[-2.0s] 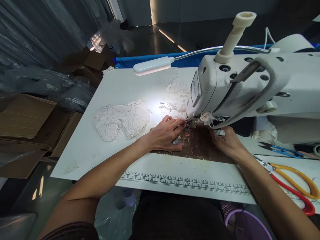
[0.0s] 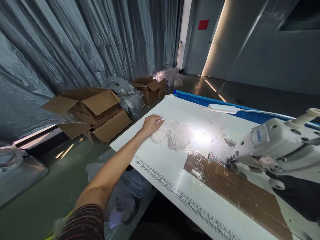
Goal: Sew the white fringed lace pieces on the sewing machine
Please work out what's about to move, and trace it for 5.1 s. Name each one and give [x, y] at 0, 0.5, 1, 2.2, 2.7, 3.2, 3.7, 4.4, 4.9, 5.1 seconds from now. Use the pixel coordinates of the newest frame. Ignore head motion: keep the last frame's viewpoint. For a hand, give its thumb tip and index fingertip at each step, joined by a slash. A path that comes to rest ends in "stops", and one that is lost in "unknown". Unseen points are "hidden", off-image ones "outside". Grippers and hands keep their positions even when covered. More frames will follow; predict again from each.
white fringed lace piece: [159, 131] [174, 138] outside [224, 181] [220, 180] [215, 179] [216, 180] [212, 176] stops
left hand: [163, 120]/[163, 121] [178, 133]/[178, 134] outside [222, 152]/[224, 153] [231, 168]/[224, 162] [218, 174]/[217, 159] [219, 173]/[214, 155] [211, 169]/[212, 158] stops

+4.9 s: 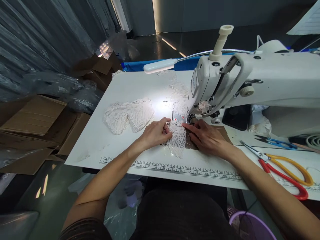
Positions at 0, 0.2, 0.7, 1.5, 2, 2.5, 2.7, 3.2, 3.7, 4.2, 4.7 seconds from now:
white fringed lace piece: [176, 138] [176, 138] [176, 137] [176, 137] [177, 139] [178, 143] [177, 142] [181, 144] [184, 144] stops
left hand: [171, 135]/[173, 123] [172, 134]/[172, 122] [173, 134]/[172, 122] [171, 134]/[172, 121] [179, 133]/[179, 128] [181, 138]/[176, 136] [183, 139]/[182, 132] [189, 139]/[189, 120] [188, 138]/[186, 120] [189, 136]/[186, 120] [189, 135]/[184, 119]
right hand: [191, 134]/[183, 125] [195, 138]/[184, 129] [194, 143]/[183, 136] [193, 145]/[182, 139] [193, 145]/[182, 138] [190, 145]/[184, 128] [183, 141]/[178, 129] [188, 133]/[186, 134] [188, 132]/[185, 125] stops

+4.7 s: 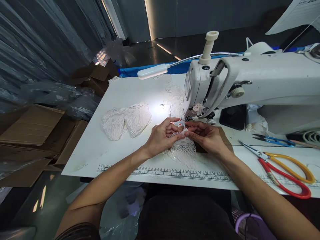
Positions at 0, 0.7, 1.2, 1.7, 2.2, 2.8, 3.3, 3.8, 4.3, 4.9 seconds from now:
white fringed lace piece: [183, 147] [184, 146] [172, 143] [177, 140] [181, 143] [178, 139] stops
left hand: [186, 138]/[181, 122] [189, 138]/[182, 123] [178, 127]/[178, 116] [180, 125]/[182, 120] [184, 137]/[184, 128] [183, 135]/[185, 124] stops
right hand: [185, 133]/[184, 126] [186, 132]/[185, 126] [179, 142]/[177, 143] [193, 144]/[184, 139] [194, 144]/[185, 136] [193, 144]/[185, 133] stops

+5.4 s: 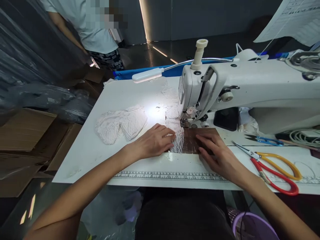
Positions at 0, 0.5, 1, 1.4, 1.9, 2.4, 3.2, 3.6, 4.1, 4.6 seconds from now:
white fringed lace piece: [175, 137] [175, 137] [177, 136] [177, 135] [177, 135] [177, 130] [175, 127] stops
left hand: [174, 144]/[176, 139] [175, 130]/[176, 129] [176, 141]/[182, 143] [177, 140]/[182, 143] [179, 144]/[181, 145] [180, 145]/[179, 146] [181, 140]/[182, 138] [181, 139]/[182, 137] [181, 133]/[181, 132] [182, 138]/[181, 140]
right hand: [199, 150]/[194, 135] [187, 158]/[179, 148] [194, 138]/[184, 134] [189, 134]/[181, 129] [190, 134]/[182, 130] [191, 137]/[181, 132] [189, 135]/[182, 129] [198, 131]/[193, 132] [198, 132]/[192, 133] [192, 137]/[184, 131]

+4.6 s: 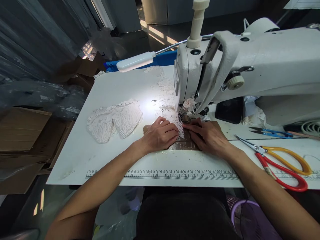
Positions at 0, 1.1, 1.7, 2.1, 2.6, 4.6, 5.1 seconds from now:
white fringed lace piece: [174, 123] [171, 115] [167, 111] [167, 108] [166, 105] [167, 107] [167, 107]
left hand: [180, 135]/[178, 136] [177, 140]/[179, 136] [177, 137]/[179, 128] [178, 136]/[179, 124] [179, 135]/[178, 121] [98, 116]/[103, 115] [100, 116]/[106, 115]
right hand: [191, 133]/[182, 126] [189, 134]/[180, 128] [188, 133]/[180, 127] [188, 132]/[180, 125] [196, 118]/[192, 122] unknown

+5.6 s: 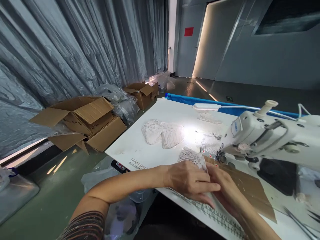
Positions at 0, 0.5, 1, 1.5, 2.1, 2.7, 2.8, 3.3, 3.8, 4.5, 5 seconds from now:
white fringed lace piece: [193, 162] [214, 204] [218, 172] [220, 174] [207, 172] [204, 166] [203, 167] [204, 167] [204, 167] [205, 169] [206, 171]
left hand: [212, 196]/[214, 186] [220, 198]/[210, 196] [202, 158]/[202, 150] [211, 186]/[215, 174] [209, 168]/[206, 154] [206, 163]/[200, 149] [206, 162]/[199, 149] [207, 164]/[200, 149] [207, 164]/[199, 150] [208, 161]/[208, 155] [212, 169]/[215, 164]
right hand: [204, 165]/[194, 164] [236, 206]/[220, 184] [238, 170]/[236, 174] [239, 176]/[238, 176] [224, 169]/[218, 164] [224, 174]/[215, 162] [223, 176]/[214, 163] [224, 180]/[212, 170] [222, 184]/[211, 174] [221, 183]/[210, 172] [221, 183]/[210, 170]

